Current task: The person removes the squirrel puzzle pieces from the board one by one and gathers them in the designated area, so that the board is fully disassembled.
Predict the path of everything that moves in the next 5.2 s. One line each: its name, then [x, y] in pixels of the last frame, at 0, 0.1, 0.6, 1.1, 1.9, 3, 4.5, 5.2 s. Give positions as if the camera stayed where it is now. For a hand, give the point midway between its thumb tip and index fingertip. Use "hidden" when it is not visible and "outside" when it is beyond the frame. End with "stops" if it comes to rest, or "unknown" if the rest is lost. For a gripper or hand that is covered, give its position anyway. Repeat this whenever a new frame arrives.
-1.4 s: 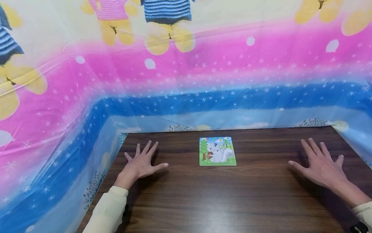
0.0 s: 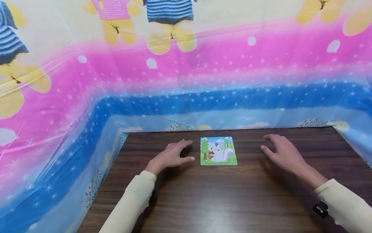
left hand: [189, 148] [192, 148] [197, 148] [198, 149] unknown
right hand: [255, 141] [252, 142] [240, 145] [228, 144] [219, 143] stops

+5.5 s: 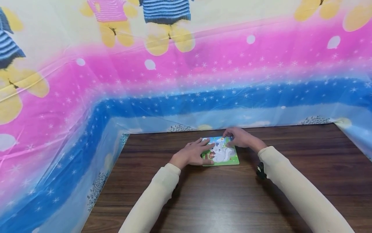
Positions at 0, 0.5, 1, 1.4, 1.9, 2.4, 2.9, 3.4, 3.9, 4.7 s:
green corner puzzle piece with sun and trees: [228, 140] [228, 140] [228, 138] [233, 137] [254, 138] [262, 141] stops
right hand: [220, 140] [221, 139] [221, 136] [226, 133] [247, 134] [254, 137] [255, 136] [255, 137] [244, 132] [215, 142]

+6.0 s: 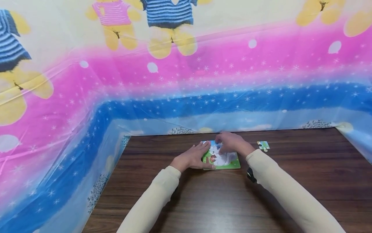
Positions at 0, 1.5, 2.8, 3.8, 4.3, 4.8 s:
blue sky edge puzzle piece: [219, 145] [218, 144] [245, 144] [248, 146] stops
right hand: [212, 147] [214, 141] [241, 140] [244, 141] [227, 140] [210, 145]

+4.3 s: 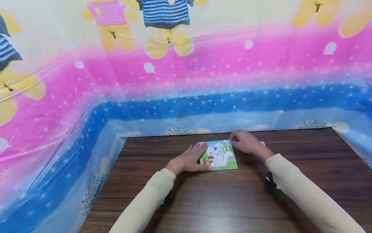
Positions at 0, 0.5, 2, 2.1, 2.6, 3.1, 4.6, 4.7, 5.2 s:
green treetop corner puzzle piece: [206, 146] [206, 146] [205, 147] [205, 147] [205, 146] [205, 146] [220, 141] [224, 142] [235, 143]
right hand: [225, 141] [207, 145] [200, 146] [200, 146] [200, 146] [200, 144] [216, 137] [220, 137] [230, 138]

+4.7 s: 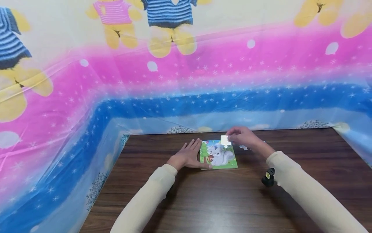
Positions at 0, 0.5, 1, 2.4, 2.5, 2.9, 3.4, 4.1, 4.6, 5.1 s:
square squirrel puzzle board: [219, 155] [217, 160] [213, 166] stops
green treetop corner puzzle piece: [226, 140] [236, 141] [235, 144] [233, 147] stops
left hand: [202, 150] [200, 155] [197, 160] stops
right hand: [221, 136] [231, 137] [230, 139] [226, 140] [224, 139] [215, 146] [215, 164] stops

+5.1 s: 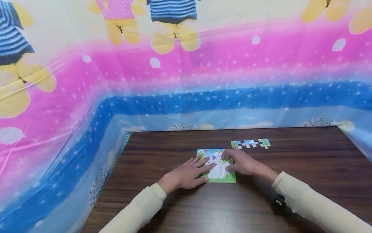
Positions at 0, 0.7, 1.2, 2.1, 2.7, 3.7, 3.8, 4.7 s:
white squirrel tail puzzle piece: [226, 165] [224, 164] [226, 164] [225, 164] [234, 161] [271, 156] [270, 156] [266, 156]
right hand: [219, 162] [219, 161] [220, 162] [219, 161] [229, 158] [265, 155] [264, 155] [245, 153]

